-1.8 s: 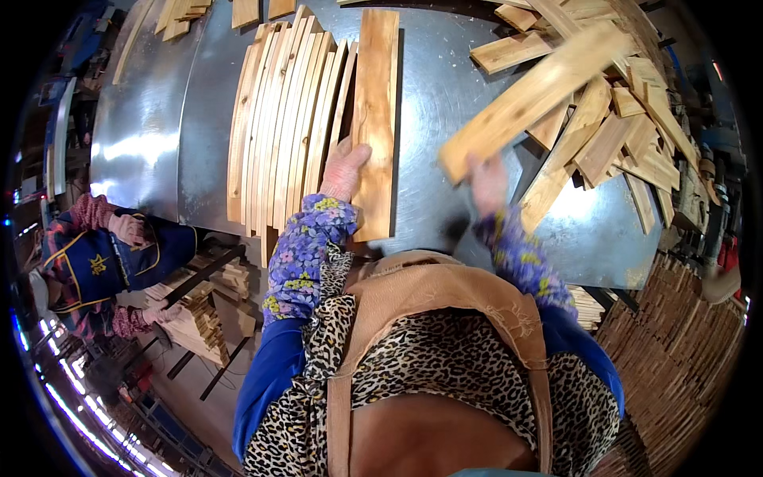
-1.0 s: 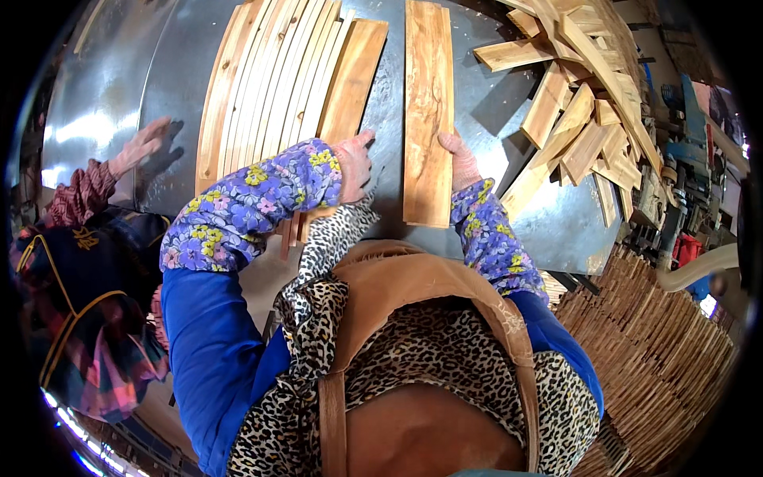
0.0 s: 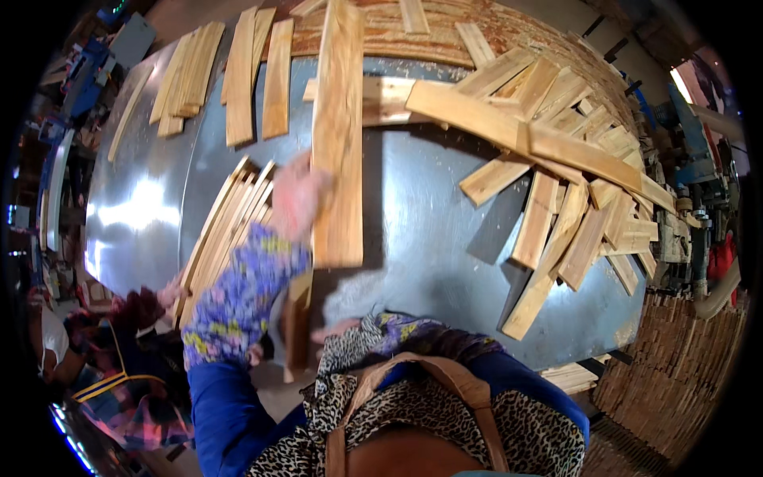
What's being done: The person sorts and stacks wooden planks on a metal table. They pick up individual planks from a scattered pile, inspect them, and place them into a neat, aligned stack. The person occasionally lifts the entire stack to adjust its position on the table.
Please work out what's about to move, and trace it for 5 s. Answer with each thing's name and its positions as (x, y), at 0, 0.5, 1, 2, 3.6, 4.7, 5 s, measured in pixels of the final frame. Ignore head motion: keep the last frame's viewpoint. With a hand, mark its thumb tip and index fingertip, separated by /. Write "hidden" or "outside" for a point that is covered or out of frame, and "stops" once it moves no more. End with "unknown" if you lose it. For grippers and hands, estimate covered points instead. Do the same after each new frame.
wooden plank: (339, 131) (260, 97) stops
wooden plank: (384, 93) (381, 94) (426, 134) (283, 259) (290, 283) hidden hidden
wooden plank: hidden hidden (433, 220) (487, 233) (369, 218) (294, 247) (299, 247)
wooden plank: hidden hidden hidden hidden (356, 78) (330, 109) (337, 103)
left hand: (328, 174)/(331, 153) (382, 90)/(360, 68) (384, 160)/(367, 148) (285, 316)/(263, 296) (384, 235)/(380, 219) (309, 322)/(272, 296) (306, 330)/(268, 310)
right hand: (335, 311)/(332, 287) (450, 71)/(460, 54) (461, 186)/(472, 179) (505, 296)/(511, 274) (350, 141)/(351, 102) (396, 163)/(404, 128) (402, 144)/(419, 103)

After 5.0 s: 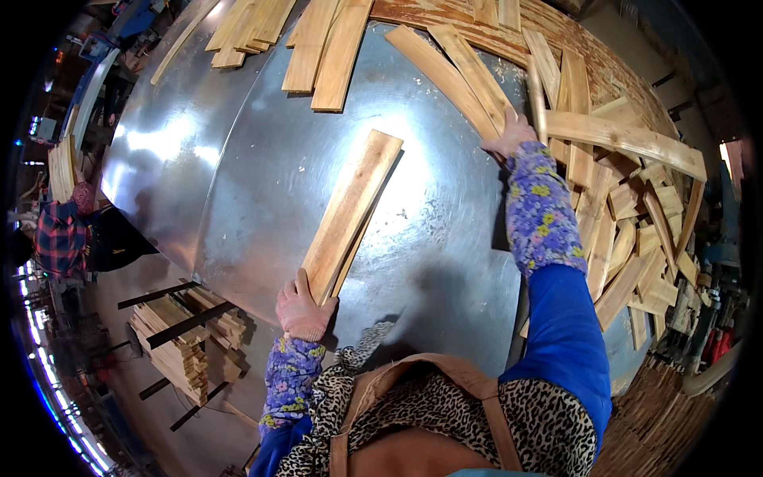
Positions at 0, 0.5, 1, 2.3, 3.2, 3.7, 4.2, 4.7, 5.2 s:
wooden plank: (351, 215) (352, 215) (362, 204) hidden hidden hidden hidden hidden hidden
wooden plank: (444, 81) (422, 68) (429, 96) stops
wooden plank: (473, 74) (473, 74) (508, 127) (477, 281) hidden hidden hidden hidden hidden
wooden plank: hidden hidden hidden (551, 198) (382, 320) (291, 244) (287, 267) stops
stack of wooden planks: hidden hidden hidden (411, 251) (411, 251) (411, 251) (400, 243) (381, 269) (346, 264)
wooden plank: hidden hidden hidden hidden hidden (563, 126) (526, 178) (414, 248) hidden
left hand: (331, 302)/(297, 270) (332, 299)/(302, 269) (340, 296)/(311, 256) (475, 346)/(471, 301) (335, 304)/(348, 279) (317, 297)/(286, 266) (397, 308)/(375, 268) (342, 282)/(367, 272) (354, 308)/(333, 267)
right hand: (486, 144)/(511, 110) (420, 115)/(440, 100) (490, 191)/(524, 167) (507, 275)/(494, 276) (413, 325)/(396, 298) (564, 153)/(588, 136) (572, 227)/(580, 184) (419, 280)/(419, 270) (414, 271)/(445, 238)

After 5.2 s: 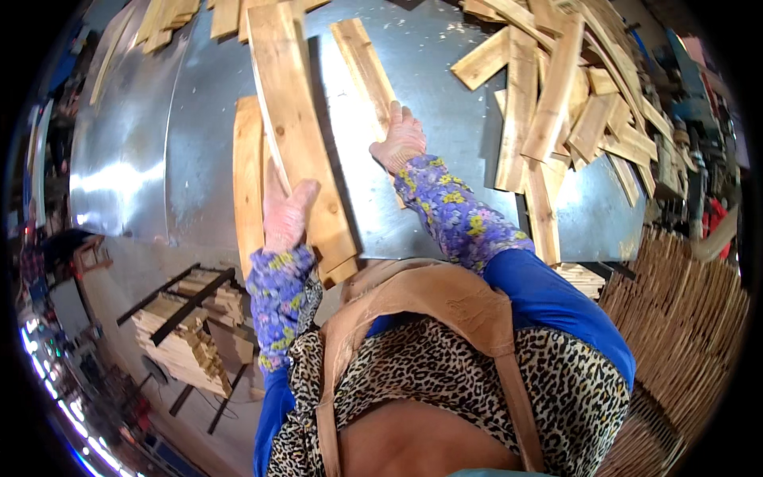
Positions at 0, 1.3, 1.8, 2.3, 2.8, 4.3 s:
stack of wooden planks: (298, 143) (351, 134) (358, 148) (341, 118) (333, 122) (333, 136)
wooden plank: (517, 107) (526, 126) (378, 186) hidden hidden hidden
wooden plank: hidden hidden hidden outside (496, 19) hidden
wooden plank: hidden hidden hidden hidden (516, 137) (444, 195)
left hand: (315, 180)/(290, 159) (371, 177)/(322, 140) (389, 163)/(334, 132) (366, 170)/(322, 140) (361, 174)/(317, 141) (383, 178)/(377, 167)
right hand: (373, 147)/(393, 110) (502, 140)/(527, 121) (380, 214)/(384, 182) (461, 27)/outside (513, 65)/(523, 54) (467, 174)/(489, 176)

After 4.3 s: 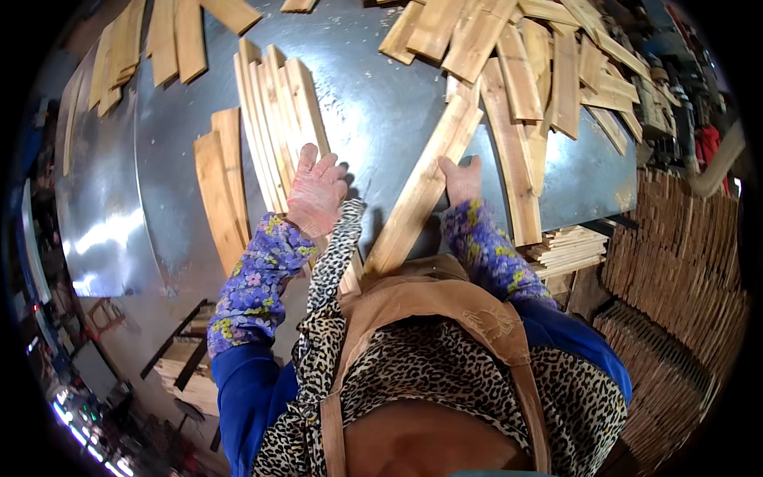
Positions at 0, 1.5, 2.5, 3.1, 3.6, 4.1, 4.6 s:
wooden plank: hidden outside (418, 94) (323, 136) hidden hidden hidden
wooden plank: hidden hidden hidden (413, 40) (450, 101) (399, 90) (341, 134)
wooden plank: hidden hidden hidden hidden hidden (450, 32) (414, 87)
left hand: (352, 185)/(346, 175) (356, 209)/(336, 176) (365, 197)/(327, 167) (347, 208)/(317, 175) (352, 208)/(319, 173) (385, 179)/(367, 154) (364, 225)/(339, 195)
right hand: (442, 158)/(466, 155) outside (380, 59)/(397, 54) (428, 123)/(436, 103) (438, 130)/(454, 121) (440, 89)/(461, 63) (445, 120)/(429, 95)

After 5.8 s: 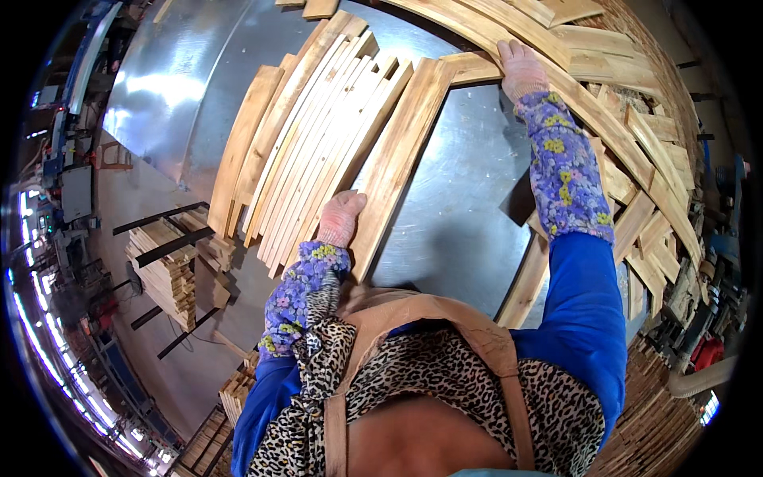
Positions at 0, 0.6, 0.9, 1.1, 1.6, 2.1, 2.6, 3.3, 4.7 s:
stack of wooden planks: (320, 149) (320, 149) (291, 144) (303, 144) (283, 132) (185, 112) (165, 106) stops
wooden plank: (393, 161) (323, 153) hidden hidden hidden hidden hidden hidden hidden
wooden plank: (471, 30) (352, 139) (361, 122) (495, 21) hidden hidden hidden hidden hidden
wooden plank: hidden hidden hidden hidden (466, 20) outside (262, 67) (249, 0) outside
pair of wooden planks: hidden hidden hidden hidden (325, 6) (325, 6) (325, 6) (344, 21) (340, 87)
left hand: (364, 198)/(365, 196) (328, 180)/(331, 174) (337, 186)/(333, 173) (341, 191)/(334, 179) (320, 151)/(325, 131) (220, 134)/(223, 117) (263, 110)/(268, 103) (236, 56)/(241, 48) outside
right hand: (509, 69)/(499, 44) (339, 160)/(359, 134) (372, 144)/(393, 113) (507, 25)/(523, 23) (441, 33)/outside (465, 70)/(482, 47) (276, 129)/(296, 129) (333, 51)/(348, 41) (319, 113)/(332, 112)

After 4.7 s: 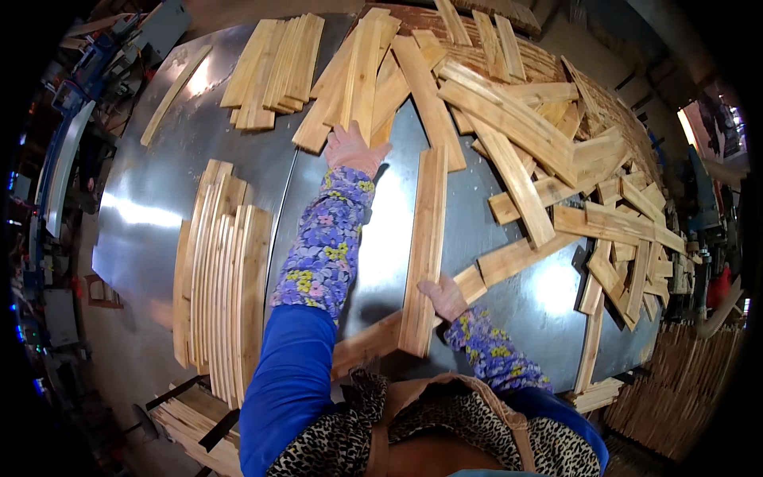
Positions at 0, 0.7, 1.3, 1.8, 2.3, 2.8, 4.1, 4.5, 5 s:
stack of wooden planks: (224, 280) (231, 283) (233, 293) (233, 293) (233, 293) (233, 293) (239, 285) (241, 277) (226, 249)
wooden plank: (361, 78) (356, 85) (351, 91) stops
pair of wooden planks: (424, 250) (273, 276) (264, 307) hidden hidden hidden hidden hidden hidden
wooden plank: (387, 334) (387, 334) (402, 347) (382, 368) (288, 317) (309, 296) hidden hidden hidden
wooden plank: (510, 173) (510, 173) (459, 173) (436, 210) (358, 238) (293, 272) hidden hidden hidden
wooden plank: hidden hidden (482, 215) (482, 215) (482, 215) (480, 209) (376, 190) (291, 269) hidden
wooden plank: (429, 101) (429, 101) (429, 101) (429, 101) (429, 101) (429, 101) (429, 101) (429, 101) (410, 88)
left hand: (379, 147)/(349, 120) (274, 384)/(250, 364) (376, 363)/(363, 334) (334, 396)/(336, 385) (326, 329)/(287, 313) (286, 340)/(274, 333) (275, 358)/(246, 341) (279, 360)/(244, 342) (342, 146)/(316, 121)
right hand: (420, 283)/(419, 275) (271, 376)/(277, 344) (430, 237)/(459, 203) (472, 285)/(440, 254) (363, 311)/(367, 290) (425, 272)/(409, 260) (380, 223)/(392, 194) (296, 302)/(300, 280) (393, 146)/(417, 135)

